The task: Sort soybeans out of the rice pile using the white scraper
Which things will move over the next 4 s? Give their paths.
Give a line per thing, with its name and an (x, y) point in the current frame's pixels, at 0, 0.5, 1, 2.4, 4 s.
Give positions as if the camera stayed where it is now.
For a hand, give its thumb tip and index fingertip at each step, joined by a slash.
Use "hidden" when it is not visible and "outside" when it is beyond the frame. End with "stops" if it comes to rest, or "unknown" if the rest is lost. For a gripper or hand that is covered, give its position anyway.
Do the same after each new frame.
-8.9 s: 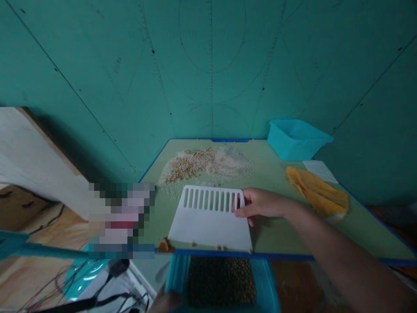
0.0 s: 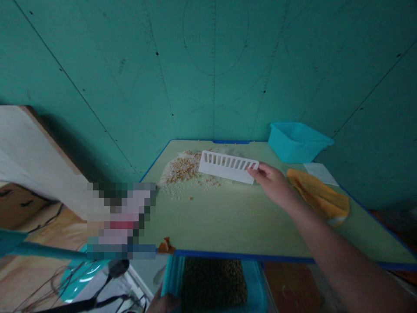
white slotted scraper: (228, 167) (222, 173) (219, 178) (212, 189) (213, 201)
small batch of soybeans: (210, 183) (210, 185) (210, 190) (209, 204) (212, 220)
right hand: (248, 171)/(245, 172) (242, 174)/(239, 177) (240, 178)/(236, 179) (235, 187)/(232, 189) (236, 191)/(234, 193)

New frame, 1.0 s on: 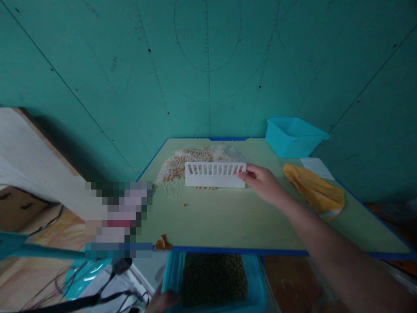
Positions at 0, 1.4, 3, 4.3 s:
white slotted scraper: (216, 175) (209, 186) (210, 198) (216, 197)
small batch of soybeans: (207, 188) (206, 201) (208, 217) (212, 224)
left hand: (175, 297)/(162, 304) (174, 304)/(163, 300) (174, 295)/(166, 300) (176, 297)/(165, 294)
right hand: (236, 174)/(232, 176) (231, 184)/(228, 185) (232, 188)/(231, 190) (234, 180)/(239, 187)

